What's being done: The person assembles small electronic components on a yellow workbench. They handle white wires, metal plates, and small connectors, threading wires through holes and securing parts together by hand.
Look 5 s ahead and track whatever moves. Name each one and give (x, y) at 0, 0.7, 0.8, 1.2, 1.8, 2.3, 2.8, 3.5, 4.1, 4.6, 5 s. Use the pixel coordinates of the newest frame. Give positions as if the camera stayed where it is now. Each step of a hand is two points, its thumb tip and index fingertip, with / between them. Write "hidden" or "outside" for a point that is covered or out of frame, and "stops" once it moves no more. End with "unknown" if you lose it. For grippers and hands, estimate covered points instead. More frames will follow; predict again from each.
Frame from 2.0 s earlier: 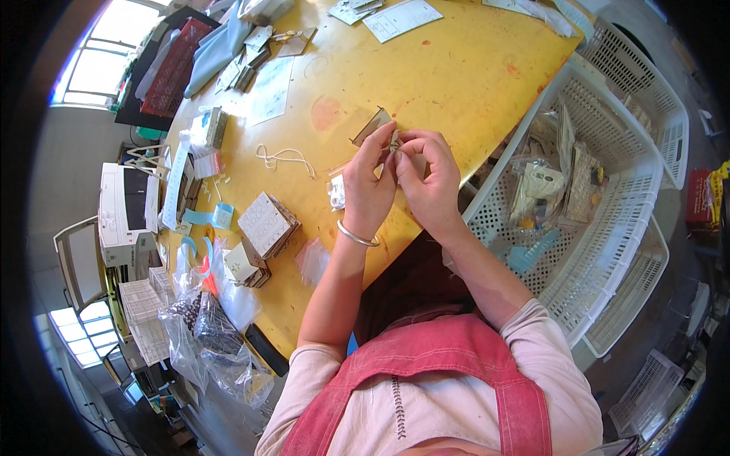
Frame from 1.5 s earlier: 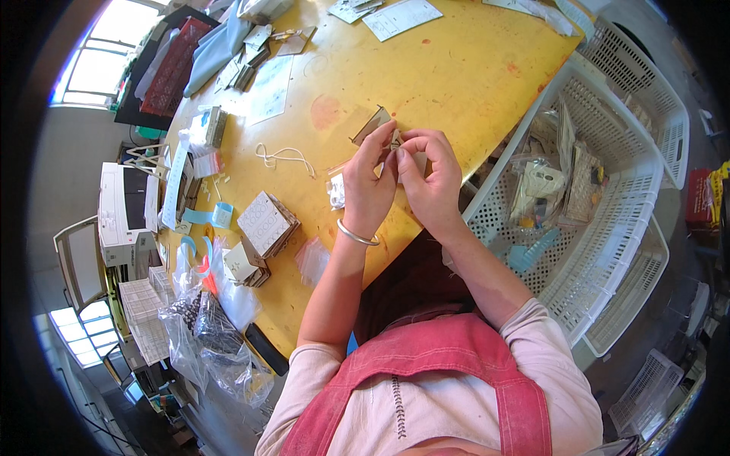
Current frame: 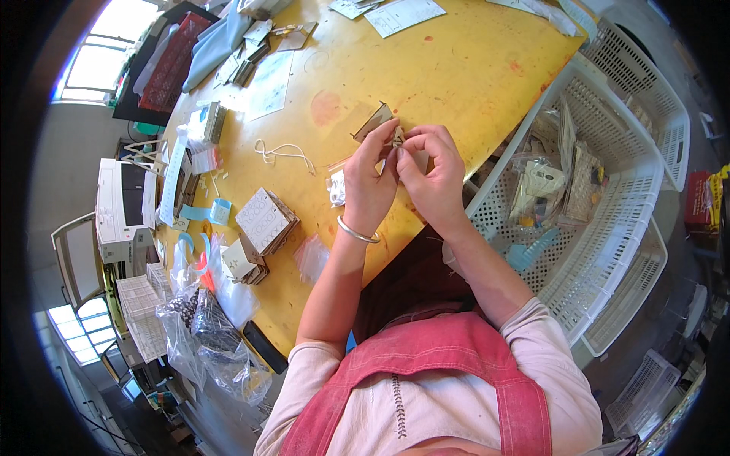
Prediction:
short white string: hidden hidden hidden hidden (445, 309) (431, 319) (404, 157) (395, 146) (394, 149) (396, 148) hidden
right hand: (402, 153)/(405, 150) (402, 153)/(407, 149) (402, 154)/(407, 149) (406, 153)/(410, 148) outside outside (406, 157)/(407, 159) (401, 147)/(401, 151) stops

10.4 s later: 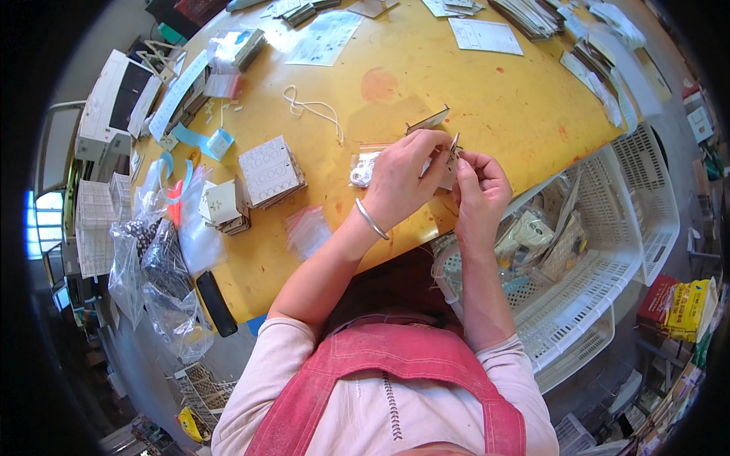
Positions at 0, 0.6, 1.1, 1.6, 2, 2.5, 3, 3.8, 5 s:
short white string: hidden hidden hidden hidden hidden hidden hidden (447, 229) (387, 289)
left hand: (442, 155)/(445, 143) (444, 155)/(444, 145) (441, 158)/(440, 149) (444, 157)/(442, 152) (445, 155)/(443, 151) (447, 156)/(446, 150) (447, 157)/(449, 145) (446, 207)/(430, 211) (354, 266)/(368, 291)
right hand: (461, 160)/(458, 156) (461, 157)/(457, 156) (461, 162)/(460, 157) (459, 164)/(468, 142) (463, 165)/(463, 132) (460, 159)/(459, 137) (461, 160)/(459, 135) (460, 226)/(465, 180) (397, 294)/(390, 258)

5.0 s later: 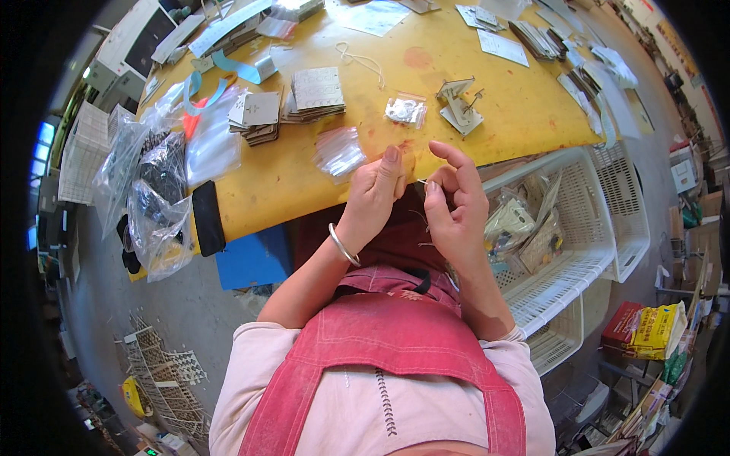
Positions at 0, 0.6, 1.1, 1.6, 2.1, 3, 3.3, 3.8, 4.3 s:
short white string: (420, 181) (437, 175) (432, 174) (434, 172) (428, 168) (469, 119) (470, 109) hidden hidden
left hand: (397, 153)/(394, 193) (430, 171)/(426, 184) (422, 160)/(416, 183) (430, 165)/(418, 173) (427, 151)/(410, 168) (425, 125)/(421, 150) (423, 129)/(419, 152) (424, 131)/(419, 154) (460, 102)/(484, 87)
right hand: (428, 187)/(432, 145) (437, 179)/(440, 141) (439, 177)/(442, 140) (435, 177)/(437, 143) (432, 170)/(433, 163) (470, 122)/(470, 122) (473, 114)/(475, 112) (471, 112)/(473, 110) (483, 121)/(485, 121)

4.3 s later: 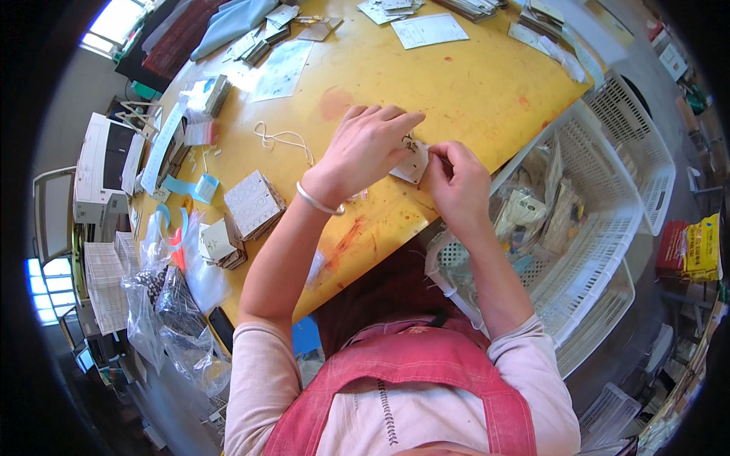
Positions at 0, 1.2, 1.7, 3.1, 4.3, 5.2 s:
small wooden stand with square base: (409, 158) (377, 354) (377, 352) (378, 351) (379, 354) (364, 350)
left hand: (397, 144)/(415, 111) (379, 325)/(389, 310) (378, 321)/(390, 309) (381, 321)/(394, 312) (382, 323)/(395, 314) (380, 304)/(382, 316)
right hand: (432, 156)/(434, 153) (390, 319)/(387, 315) (385, 321)/(385, 318) (383, 321)/(387, 319) unknown

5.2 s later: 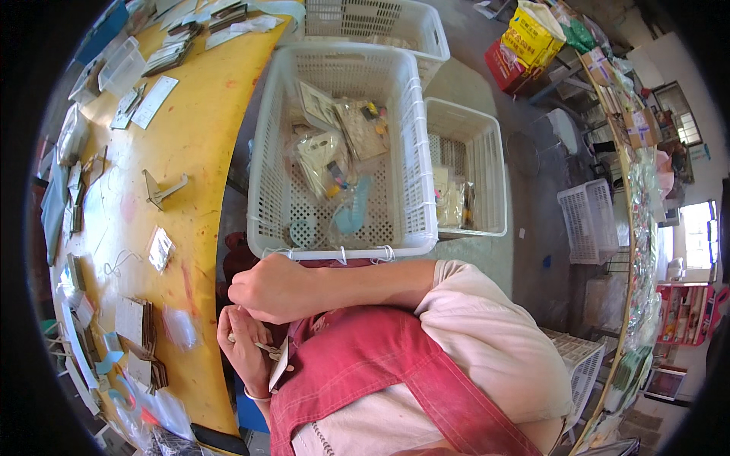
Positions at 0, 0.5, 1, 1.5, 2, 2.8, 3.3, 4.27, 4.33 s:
small wooden stand with square base: (270, 355) (288, 368) (316, 371) (321, 371) (321, 374) (327, 368) stops
short white string: hidden hidden (267, 327) (271, 427) (248, 402) (274, 305) stops
left hand: (232, 306)/(246, 315) (254, 326)/(258, 334) (270, 339)/(276, 335) (278, 338)/(287, 330) (289, 347)/(288, 337) (299, 343)/(296, 332) stops
right hand: (251, 312)/(250, 301) (265, 331)/(258, 325) (274, 327)/(273, 328) outside (313, 445)/(308, 450) (289, 349)/(285, 347) stops

